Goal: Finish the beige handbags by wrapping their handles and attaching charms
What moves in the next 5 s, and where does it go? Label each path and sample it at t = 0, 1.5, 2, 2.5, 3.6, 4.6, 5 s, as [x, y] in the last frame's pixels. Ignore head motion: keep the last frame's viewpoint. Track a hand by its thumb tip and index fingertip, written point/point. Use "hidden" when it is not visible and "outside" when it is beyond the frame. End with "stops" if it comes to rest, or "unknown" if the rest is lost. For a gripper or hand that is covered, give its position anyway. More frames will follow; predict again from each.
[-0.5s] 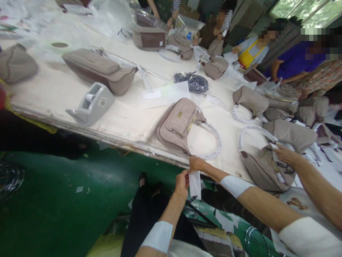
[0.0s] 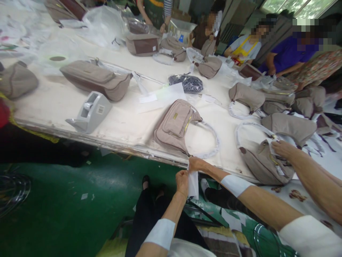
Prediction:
white tissue wrap around charm: [193, 183] [197, 181] [194, 180] [195, 177] [192, 177] stops
right hand: [191, 172]/[191, 169] [196, 174]/[196, 172] [194, 173]/[195, 174] [200, 171]/[200, 172] [191, 176]/[186, 175] [190, 177]/[186, 173] [197, 171]/[190, 169]

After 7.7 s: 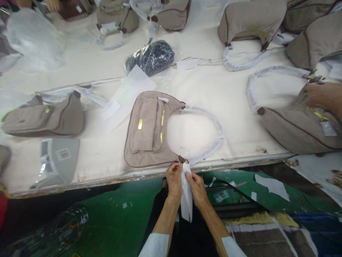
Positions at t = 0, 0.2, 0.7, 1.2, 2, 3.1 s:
white tissue wrap around charm: [186, 192] [186, 193] [188, 193] [184, 193] [179, 189] [176, 197]
left hand: [182, 165]/[182, 166] [183, 165]/[180, 166] [181, 165]/[185, 170] [188, 172]/[188, 168] [187, 168]/[187, 166] [181, 174]/[181, 174]
right hand: [187, 174]/[183, 169] [187, 174]/[183, 168] [187, 174]/[182, 170] [186, 174]/[182, 174] [186, 167]/[183, 165] [180, 173]/[180, 174]

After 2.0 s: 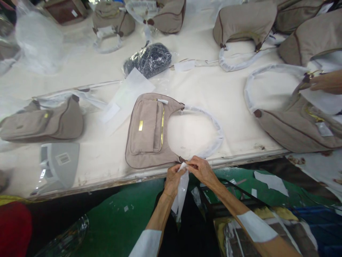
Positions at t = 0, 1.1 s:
white tissue wrap around charm: [182, 189] [179, 197]
left hand: [188, 168]/[188, 166] [183, 173]/[183, 174]
right hand: [187, 167]/[184, 165] [182, 173]/[182, 174]

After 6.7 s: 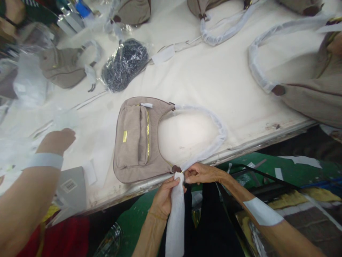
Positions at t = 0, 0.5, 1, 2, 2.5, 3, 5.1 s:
white tissue wrap around charm: [176, 214] [176, 216] [177, 217] [179, 215] [177, 219] [184, 215] [183, 217]
right hand: [188, 182]/[188, 181] [183, 177]/[182, 178] [183, 177]/[190, 176] [178, 180]/[179, 181] [174, 182]/[178, 186] [171, 183]/[175, 182] [172, 185]/[176, 185]

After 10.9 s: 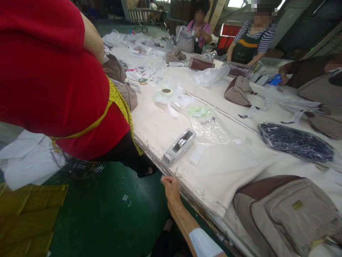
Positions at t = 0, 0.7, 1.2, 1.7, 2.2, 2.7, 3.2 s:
piece of clear tape: [163, 178] outside outside outside outside hidden hidden
right hand: [164, 175]/[163, 177] outside outside outside outside outside outside

